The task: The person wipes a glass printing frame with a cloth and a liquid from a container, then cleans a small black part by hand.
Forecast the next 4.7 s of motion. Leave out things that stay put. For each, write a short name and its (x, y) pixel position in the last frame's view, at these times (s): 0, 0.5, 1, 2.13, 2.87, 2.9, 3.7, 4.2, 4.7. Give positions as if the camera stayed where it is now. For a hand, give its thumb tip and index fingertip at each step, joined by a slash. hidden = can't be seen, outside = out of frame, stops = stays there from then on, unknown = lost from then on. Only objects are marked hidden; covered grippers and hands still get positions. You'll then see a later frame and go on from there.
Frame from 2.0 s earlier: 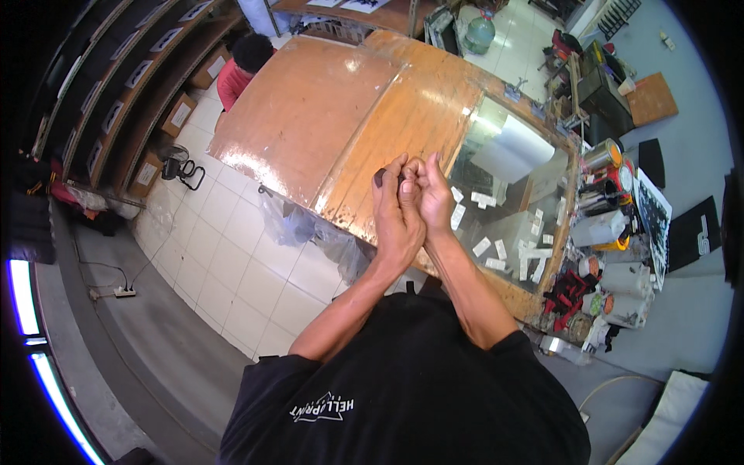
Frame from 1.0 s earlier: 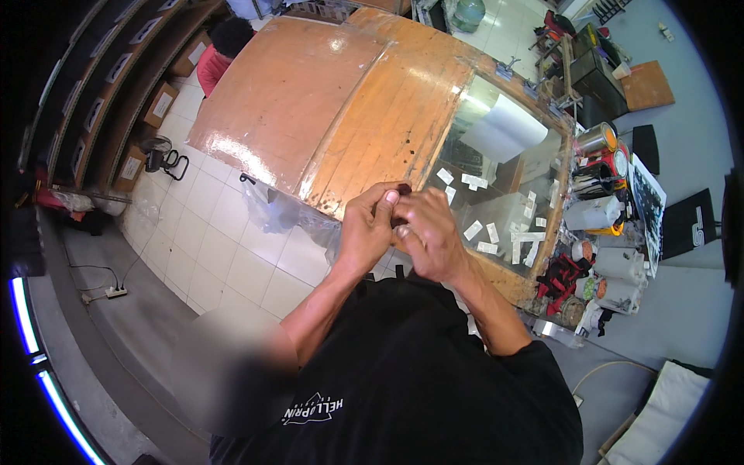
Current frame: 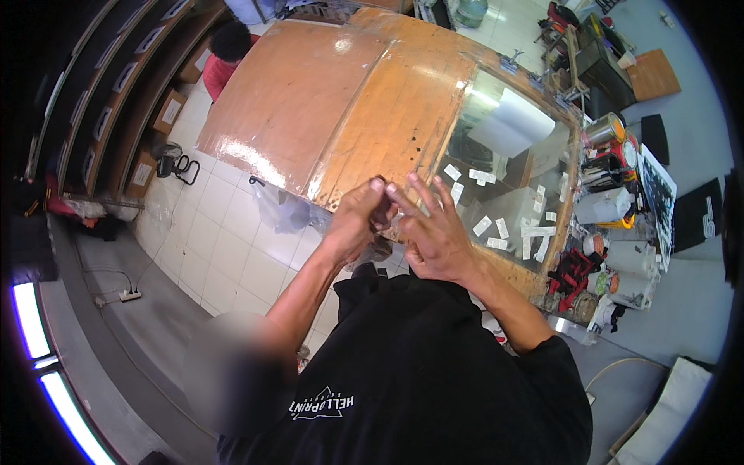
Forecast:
small dark maroon rag: (382, 207) (396, 217) (418, 158) hidden (353, 157) (360, 161) (356, 175) (321, 217) hidden
left hand: (384, 189)/(399, 194) (400, 190)/(411, 201) (388, 171)/(430, 176) (369, 153)/(386, 160) (344, 147)/(355, 137) (349, 149)/(359, 139) (331, 150)/(346, 139) (291, 194)/(311, 199) (281, 199)/(281, 193)
right hand: (414, 238)/(408, 223) (405, 238)/(405, 226) (414, 155)/(411, 157) (376, 165)/(369, 168) (434, 111)/(367, 91) (439, 106)/(369, 88) (336, 130)/(342, 86) (312, 234)/(297, 195) (426, 229)/(425, 220)

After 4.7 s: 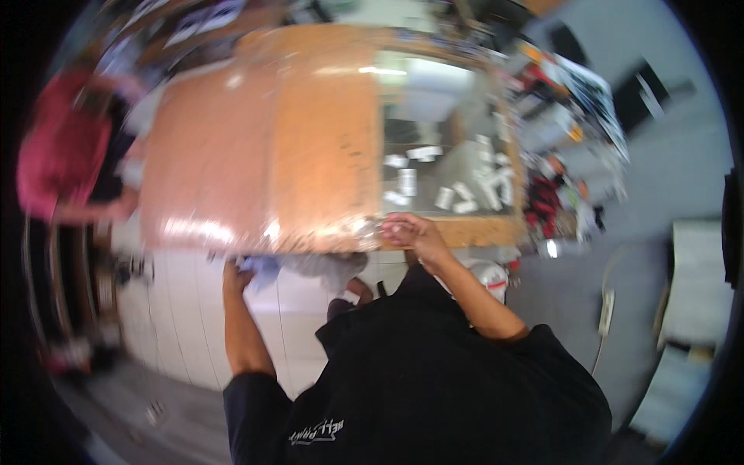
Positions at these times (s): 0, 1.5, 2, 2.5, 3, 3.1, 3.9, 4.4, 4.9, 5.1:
bundle of black fabric strips: hidden hidden hidden hidden (362, 260) (362, 253) (531, 83) (455, 152) (462, 155) (431, 175)
clear plastic bag of fabric scraps: (328, 269) (328, 269) (312, 268) (317, 266) (320, 264) (315, 267) (358, 270) stops
left hand: (244, 258)/(241, 251) (348, 288)/(346, 291) (361, 299)/(360, 299) (359, 298)/(359, 297) (357, 298)/(354, 295) (354, 299)/(345, 293) (364, 179)/(383, 178) (445, 112)/(464, 116) (389, 196)/(386, 195) (357, 223)/(358, 224)
right hand: (397, 228)/(391, 219) (343, 286)/(336, 278) (341, 263)/(336, 257) (359, 261)/(355, 253) (371, 253)/(363, 247) (377, 245)/(369, 239) (668, 50)/(646, 17) (455, 132)/(455, 111) (462, 118)/(461, 119) (429, 184)/(436, 163)

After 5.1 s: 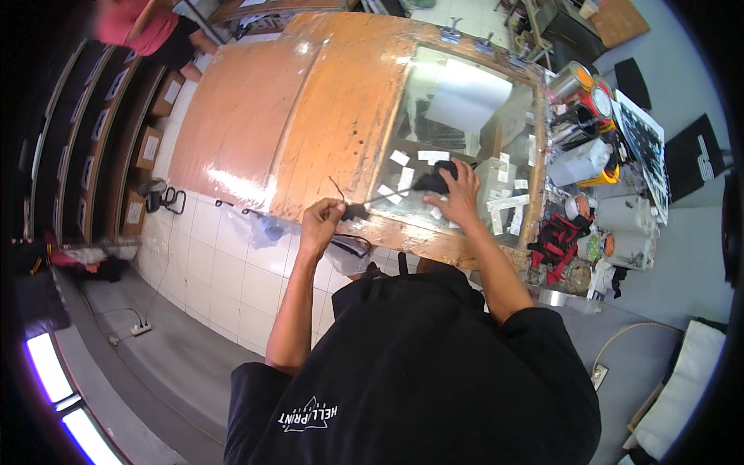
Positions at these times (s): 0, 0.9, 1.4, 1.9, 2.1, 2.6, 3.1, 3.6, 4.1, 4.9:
bundle of black fabric strips: (437, 179) (406, 192) (454, 179) (402, 211) (395, 165) (429, 134) (465, 142) (460, 125) (411, 142) (365, 168)
left hand: (344, 207)/(346, 208) (347, 247)/(347, 243) (333, 242)/(330, 244) (352, 193)/(369, 184) (368, 164)/(409, 155) (420, 124)/(442, 131) (466, 135)/(483, 133) (478, 122)/(482, 129) (431, 144)/(428, 129) (342, 142)/(382, 148)
right hand: (433, 188)/(445, 169) (414, 200)/(412, 191) (453, 157)/(450, 159) (390, 200)/(396, 178) (371, 180)/(388, 150) (424, 161)/(431, 154) (543, 115)/(496, 82) (516, 142)/(484, 111) (422, 141)/(441, 101) (370, 225)/(358, 205)

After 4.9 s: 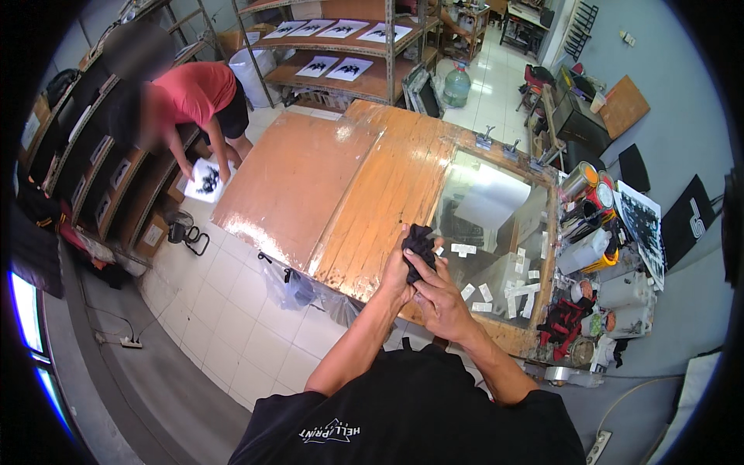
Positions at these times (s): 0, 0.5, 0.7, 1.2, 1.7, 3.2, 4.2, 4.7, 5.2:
bundle of black fabric strips: (418, 250) (439, 242) (430, 214) (451, 250) (460, 236) (475, 246) (361, 231) (288, 237) (281, 241)
left hand: (405, 226)/(433, 236) (454, 236)/(458, 236) (439, 221)/(443, 212) (452, 238)/(458, 229) (469, 229)/(472, 238) (487, 249)/(482, 255) (268, 271)/(265, 271) (311, 283)/(300, 281) (318, 279)/(304, 283)
right hand: (417, 296)/(412, 278) (458, 236)/(447, 233) (468, 248)/(445, 216) (476, 209)/(469, 202) (466, 285)/(467, 253) (485, 232)/(477, 237) (349, 235)/(353, 231) (278, 254)/(278, 247) (276, 251)/(272, 244)

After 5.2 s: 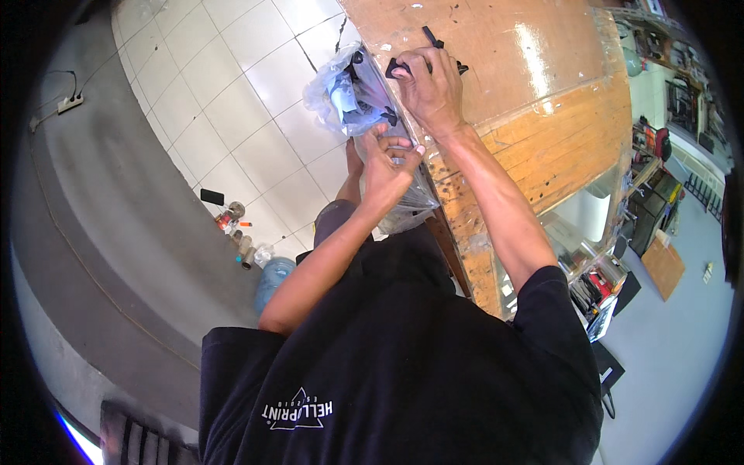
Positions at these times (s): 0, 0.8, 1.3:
bundle of black fabric strips: (423, 67) (512, 103) (497, 104)
left hand: (421, 150)/(386, 126) (431, 130)/(411, 134) (413, 126)/(404, 133)
right hand: (396, 69)/(403, 60) (500, 101)/(507, 89) (484, 98)/(492, 91)

